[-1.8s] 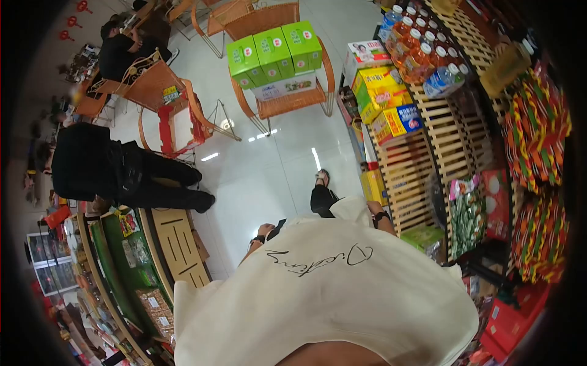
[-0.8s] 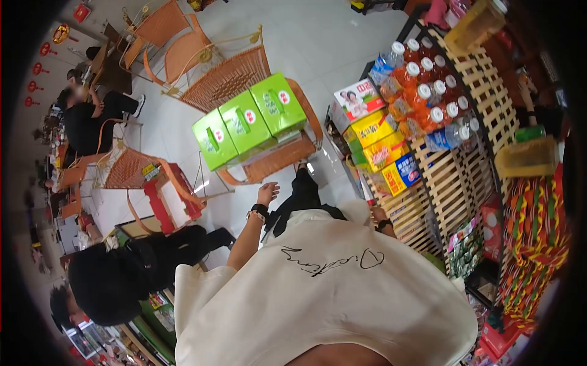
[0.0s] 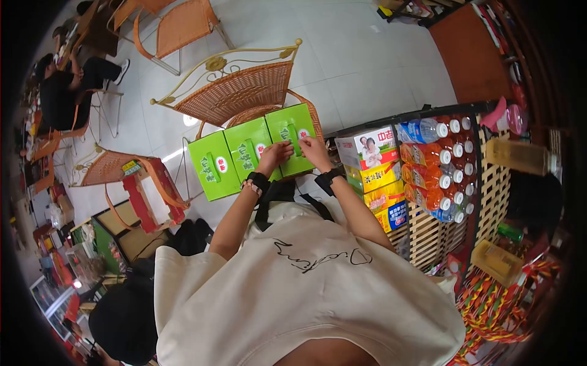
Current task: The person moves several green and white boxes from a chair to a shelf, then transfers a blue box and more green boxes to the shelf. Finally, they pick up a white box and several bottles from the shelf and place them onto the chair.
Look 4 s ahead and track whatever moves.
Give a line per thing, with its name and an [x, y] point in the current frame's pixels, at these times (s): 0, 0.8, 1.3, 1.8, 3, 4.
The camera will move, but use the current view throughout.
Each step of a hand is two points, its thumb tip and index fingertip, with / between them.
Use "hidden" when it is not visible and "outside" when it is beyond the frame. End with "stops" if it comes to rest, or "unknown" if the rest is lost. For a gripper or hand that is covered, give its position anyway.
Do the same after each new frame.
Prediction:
green carton with carry handle: [293, 137] [298, 138] [297, 137] [305, 150] [320, 278] [344, 290]
left hand: [281, 145]/[288, 144] [276, 140]/[285, 144] [275, 141]/[282, 146] [254, 137]/[265, 144] [323, 284]/[317, 288] [348, 297]/[345, 298]
right hand: [301, 142]/[301, 146] [291, 127]/[288, 136] [287, 130]/[289, 143] [297, 150]/[302, 158] [331, 292]/[316, 286] [351, 297]/[342, 293]

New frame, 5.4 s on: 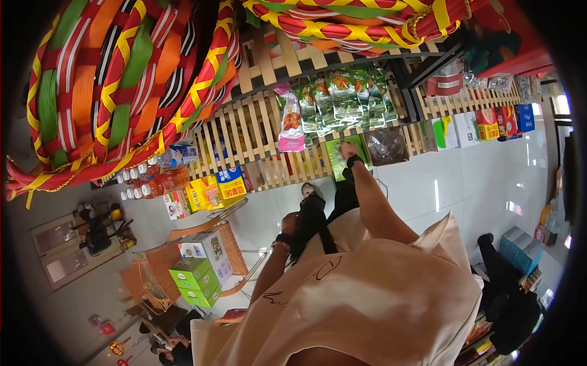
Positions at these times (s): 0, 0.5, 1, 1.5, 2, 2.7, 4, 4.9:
green carton with carry handle: [194, 273] [194, 273] [194, 273] [194, 273] [194, 273] [194, 273] [188, 271] [252, 278]
left hand: [296, 217]/[298, 214] [321, 198]/[326, 197] [308, 200]/[313, 198] [295, 233]/[297, 231] [270, 280]/[274, 277] [242, 311]/[242, 306] [183, 286]/[182, 281] [232, 285]/[243, 287]
right hand: [342, 144]/[340, 150] [345, 159]/[350, 152] [341, 151]/[344, 151] [353, 176]/[355, 176] [272, 232]/[278, 230] [222, 295]/[226, 293] [181, 286]/[185, 281] [234, 295]/[246, 293]

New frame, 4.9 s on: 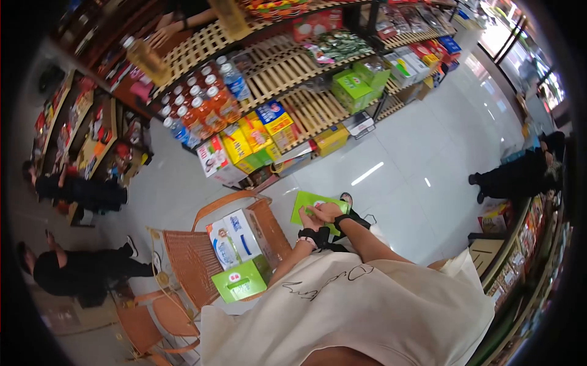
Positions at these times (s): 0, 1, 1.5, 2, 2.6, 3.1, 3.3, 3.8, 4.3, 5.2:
green carton with carry handle: [318, 211] [353, 162] [348, 136] [330, 104] [336, 96] stops
left hand: [303, 206]/[315, 205] [347, 157]/[352, 159] [339, 127]/[346, 131] [329, 97]/[332, 99] [335, 86]/[338, 86] [336, 88]/[338, 89] [334, 83]/[335, 86] [319, 136]/[320, 139] [316, 243]/[315, 241] [244, 291]/[242, 288]
right hand: [310, 210]/[320, 215] [357, 164]/[355, 162] [350, 127]/[348, 129] [330, 95]/[329, 98] [334, 87]/[333, 87] [336, 89]/[336, 90] [343, 89]/[344, 91] [374, 117]/[377, 119] [310, 165]/[310, 167] [255, 236]/[260, 236]

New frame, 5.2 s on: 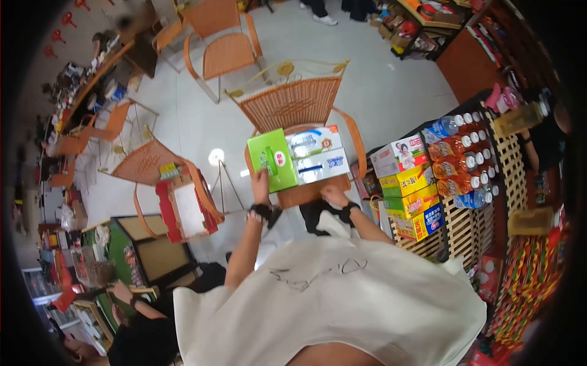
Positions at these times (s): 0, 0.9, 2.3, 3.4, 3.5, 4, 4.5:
green carton with carry handle: [272, 160] [272, 157] [355, 267] [422, 276] [418, 267] [421, 257] [419, 259]
left hand: [265, 172]/[267, 169] [266, 150]/[274, 152] [358, 257]/[356, 259] [418, 265]/[419, 267] [419, 262]/[420, 265] [429, 250]/[428, 252] [425, 250]/[423, 253]
right hand: [322, 191]/[322, 195] [279, 142]/[274, 159] [366, 275]/[358, 271] [415, 282]/[413, 280] [410, 285]/[407, 281] [378, 299]/[374, 296] [401, 291]/[398, 289]

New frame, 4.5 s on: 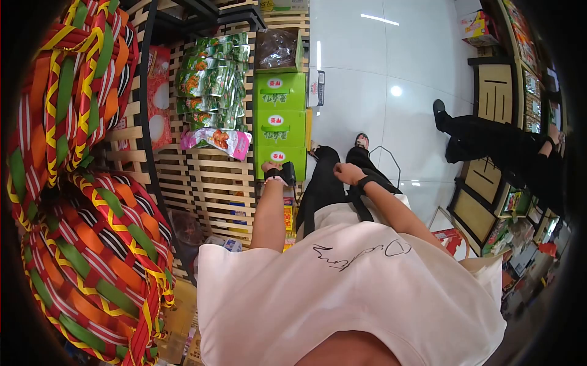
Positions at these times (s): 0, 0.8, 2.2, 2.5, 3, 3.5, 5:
left hand: [264, 160]/[268, 159] [270, 156]/[271, 160] [292, 83]/[294, 85] [286, 62]/[290, 67] [280, 68]/[286, 68] [295, 66]/[294, 68] [357, 207]/[356, 203]
right hand: [337, 173]/[338, 171] [352, 166]/[352, 164] [330, 26]/[329, 27] [338, 17]/[338, 21] [352, 16]/[352, 21] [354, 16]/[354, 19] [351, 142]/[349, 139]

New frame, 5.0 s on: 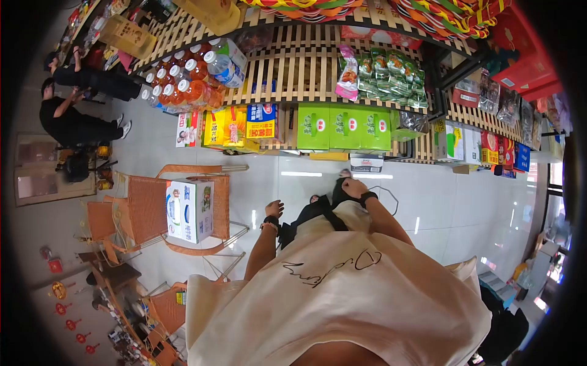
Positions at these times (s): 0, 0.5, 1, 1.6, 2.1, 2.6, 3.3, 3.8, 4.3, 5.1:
left hand: [278, 201]/[280, 200] [298, 153]/[299, 155] [317, 129]/[316, 132] [314, 111]/[314, 117] [319, 112]/[320, 115] [315, 111]/[315, 115] [321, 118]/[321, 122] [272, 186]/[275, 186] [254, 269]/[257, 267] [259, 242]/[261, 242]
right hand: [344, 187]/[344, 187] [353, 152]/[352, 151] [353, 172]/[347, 174] [343, 146]/[327, 142] [347, 141]/[339, 155] [354, 148]/[355, 154] [380, 188]/[378, 191] [350, 166]/[349, 168] [298, 187]/[300, 187] [270, 149]/[273, 152]

